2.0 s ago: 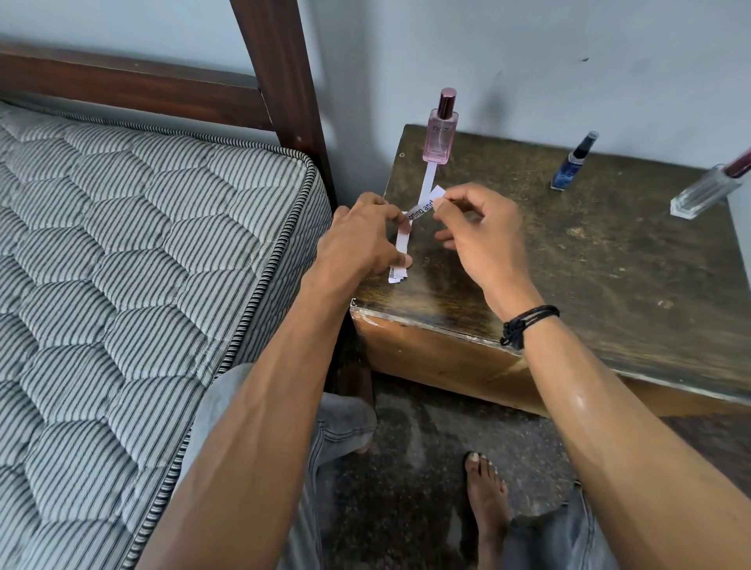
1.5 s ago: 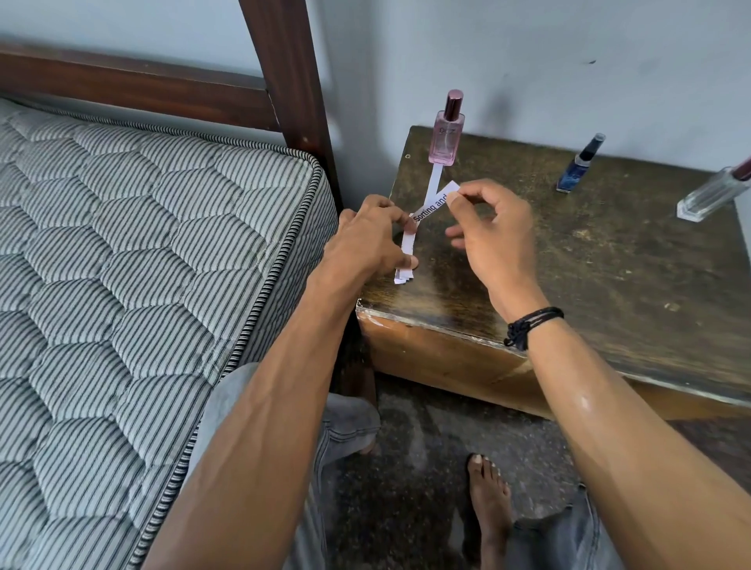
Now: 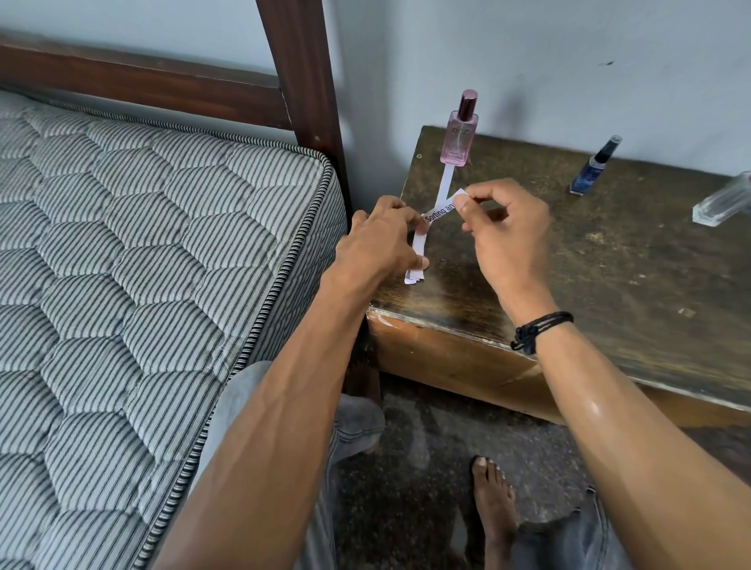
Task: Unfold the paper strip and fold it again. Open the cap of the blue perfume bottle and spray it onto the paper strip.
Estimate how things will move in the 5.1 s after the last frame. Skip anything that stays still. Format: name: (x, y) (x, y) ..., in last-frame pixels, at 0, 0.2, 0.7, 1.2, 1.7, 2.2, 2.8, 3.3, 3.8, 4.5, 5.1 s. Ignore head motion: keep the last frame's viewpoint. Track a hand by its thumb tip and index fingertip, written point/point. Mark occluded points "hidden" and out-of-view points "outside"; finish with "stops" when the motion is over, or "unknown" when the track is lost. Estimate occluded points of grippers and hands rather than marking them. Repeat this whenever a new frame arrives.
white paper strip with printed back: (442, 208) (441, 208) (485, 179) (492, 183) (483, 201) (512, 249) (518, 256) stops
small blue perfume bottle: (588, 175) (588, 175) (588, 175) (588, 175) (588, 175) (588, 175) (588, 175) (588, 175) (598, 171) (573, 187) (533, 246)
small clear bottle cap: (613, 143) (613, 143) (613, 143) (613, 143) (613, 143) (613, 143) (613, 143) (613, 143) (615, 144) (597, 152) (517, 216)
left hand: (430, 261)/(425, 227) (430, 262)/(426, 228) (429, 262)/(425, 228) (430, 214)/(429, 210) (458, 222)/(477, 198) (480, 241)/(496, 224) (488, 250)/(497, 233) (494, 266)/(499, 233) (503, 257)/(499, 227) (504, 256)/(504, 227) (511, 208)/(516, 198)
right hand: (458, 195)/(458, 195) (457, 197)/(457, 197) (507, 167)/(508, 166) (516, 170)/(513, 171) (486, 198)/(485, 196) (501, 263)/(502, 263) (542, 254)/(523, 244) (583, 202)/(603, 186) (580, 162)/(601, 151) (571, 187)/(568, 176) (525, 242)/(512, 228)

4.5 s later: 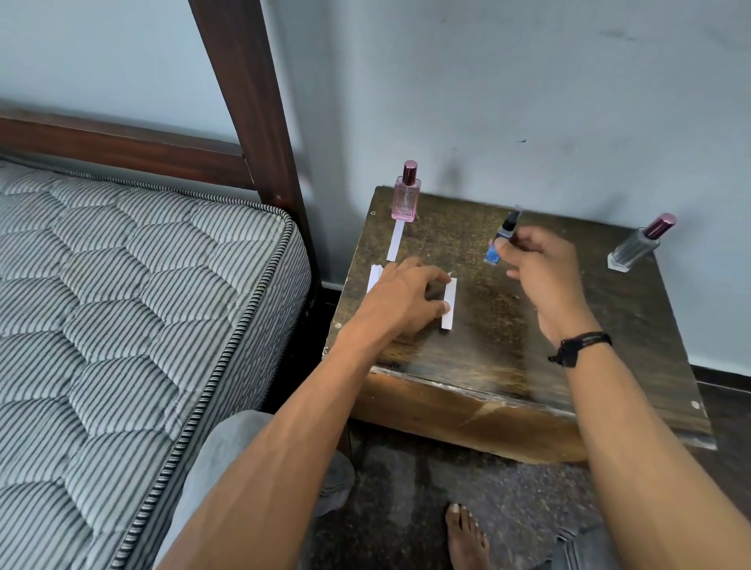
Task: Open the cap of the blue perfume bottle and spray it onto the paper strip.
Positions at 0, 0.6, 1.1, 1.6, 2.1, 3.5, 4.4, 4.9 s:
small blue perfume bottle: (499, 243) (469, 295) (462, 286) (450, 275) hidden (480, 286) (491, 301) (476, 308)
small clear bottle cap: (514, 215) (453, 269) (446, 263) (434, 258) hidden hidden hidden hidden
left hand: (448, 303)/(448, 277) (448, 262)/(452, 253) (442, 254)/(446, 245) (430, 251)/(437, 240) (440, 257)/(441, 246) (357, 236)/(379, 239) (450, 318)/(448, 270) (451, 323)/(448, 271)
right hand: (499, 242)/(496, 233) (464, 291)/(452, 278) (458, 283)/(448, 277) (447, 275)/(438, 270) (442, 259)/(438, 267) (475, 258)/(450, 267) (471, 291)/(456, 275) (466, 303)/(450, 285)

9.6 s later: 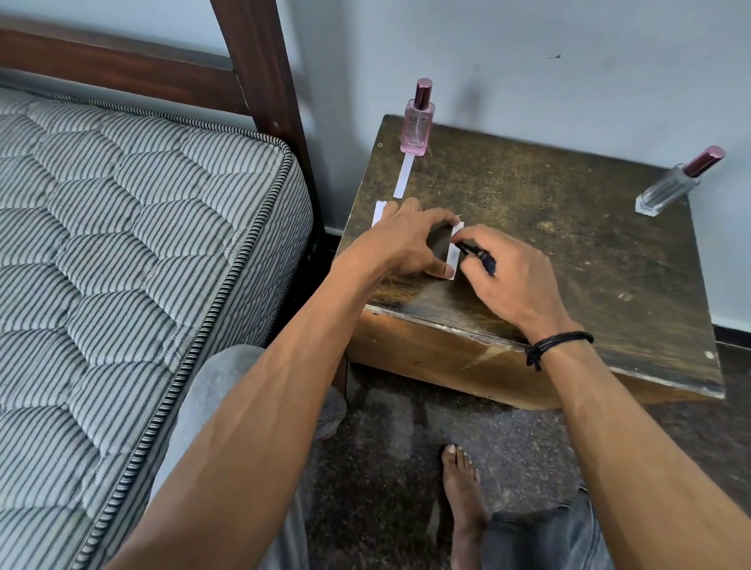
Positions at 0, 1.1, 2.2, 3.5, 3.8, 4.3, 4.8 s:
small blue perfume bottle: (483, 259) (492, 239) (491, 229) (479, 234) (479, 235) (477, 235) (483, 223)
left hand: (455, 270)/(455, 214) (457, 252)/(456, 210) (434, 208)/(430, 186) (453, 215)/(445, 194) (457, 219)/(449, 199) (456, 221)/(450, 203) (464, 213)/(462, 196)
right hand: (471, 255)/(454, 237) (482, 236)/(464, 215) (478, 214)/(475, 201) (461, 237)/(460, 217) (462, 236)/(462, 219) (460, 237)/(460, 218) (465, 228)/(466, 210)

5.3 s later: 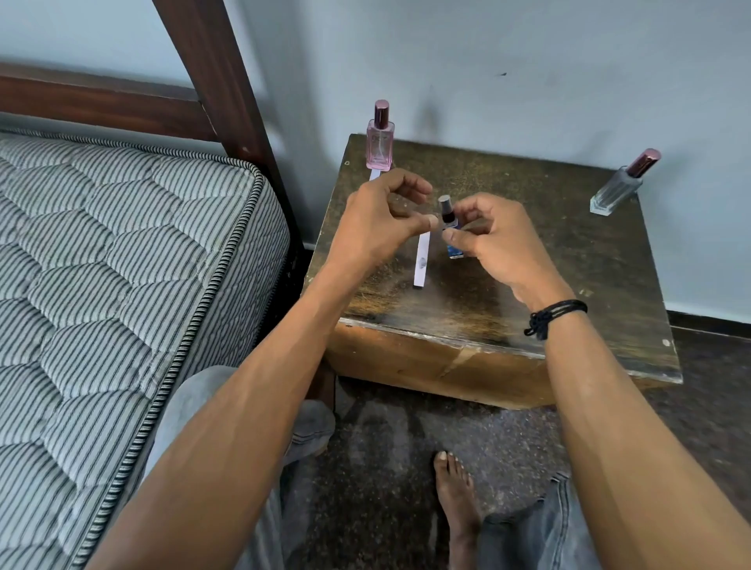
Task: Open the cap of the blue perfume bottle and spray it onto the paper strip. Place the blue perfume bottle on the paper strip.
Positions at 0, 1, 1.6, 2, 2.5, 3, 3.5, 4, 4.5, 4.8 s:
white paper strip with printed back: (422, 259) (422, 259) (422, 259) (422, 259) (422, 259) (421, 246) (406, 230) (397, 223) (427, 208) (441, 201)
small blue perfume bottle: (453, 236) (475, 233) (479, 228) stops
small clear bottle cap: (445, 203) (487, 210) stops
left hand: (436, 222)/(426, 195) (414, 228)/(416, 217) (416, 254)/(421, 235) (404, 244)/(414, 216) (402, 244)/(410, 213) (398, 240)/(406, 215) (397, 227)/(400, 240) (382, 211)/(376, 201) (429, 186)/(423, 169) (445, 178)/(442, 163)
right hand: (441, 234)/(444, 219) (464, 247)/(476, 219) (515, 271)/(517, 258) (447, 292)/(458, 296) (420, 290)/(430, 273) (423, 270)/(414, 272) (419, 239)/(412, 235) (419, 246)/(411, 241) (422, 248)/(422, 246) (435, 251)/(436, 244)

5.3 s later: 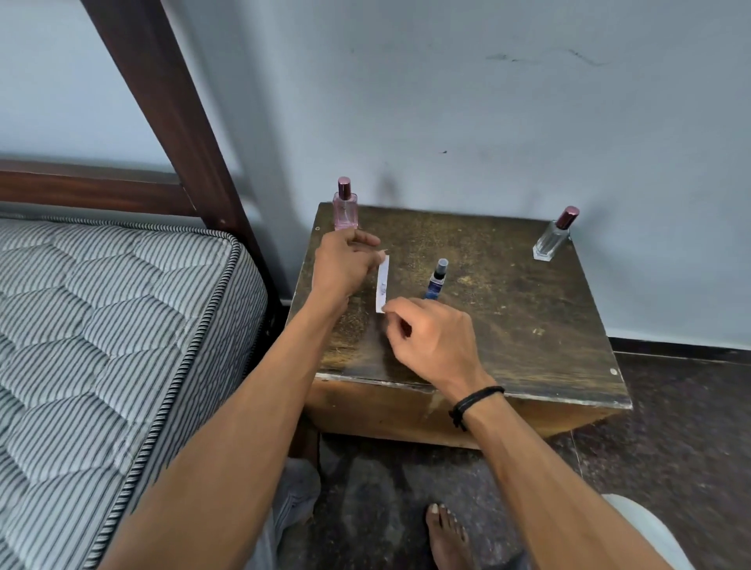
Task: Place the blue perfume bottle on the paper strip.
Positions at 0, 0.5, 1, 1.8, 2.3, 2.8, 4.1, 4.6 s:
white paper strip with printed back: (383, 283) (371, 288) (341, 265) (398, 263) (421, 253) (440, 253) stops
small blue perfume bottle: (435, 286) (435, 286) (389, 306) (386, 319) stops
small clear bottle cap: (441, 266) (441, 266) (394, 288) (388, 298) stops
left hand: (383, 259)/(378, 248) (369, 263)/(364, 253) (337, 245)/(332, 234) (392, 239)/(389, 231) (414, 234)/(411, 223) (435, 238)/(440, 227) (438, 244)/(438, 239) (439, 244)/(439, 238)
right hand: (393, 316)/(389, 314) (426, 293)/(447, 272) (384, 311)/(392, 308) (431, 287)/(429, 288) (424, 276)/(423, 277) (442, 269)/(443, 278) (443, 269)/(447, 282) (435, 268)/(447, 284)

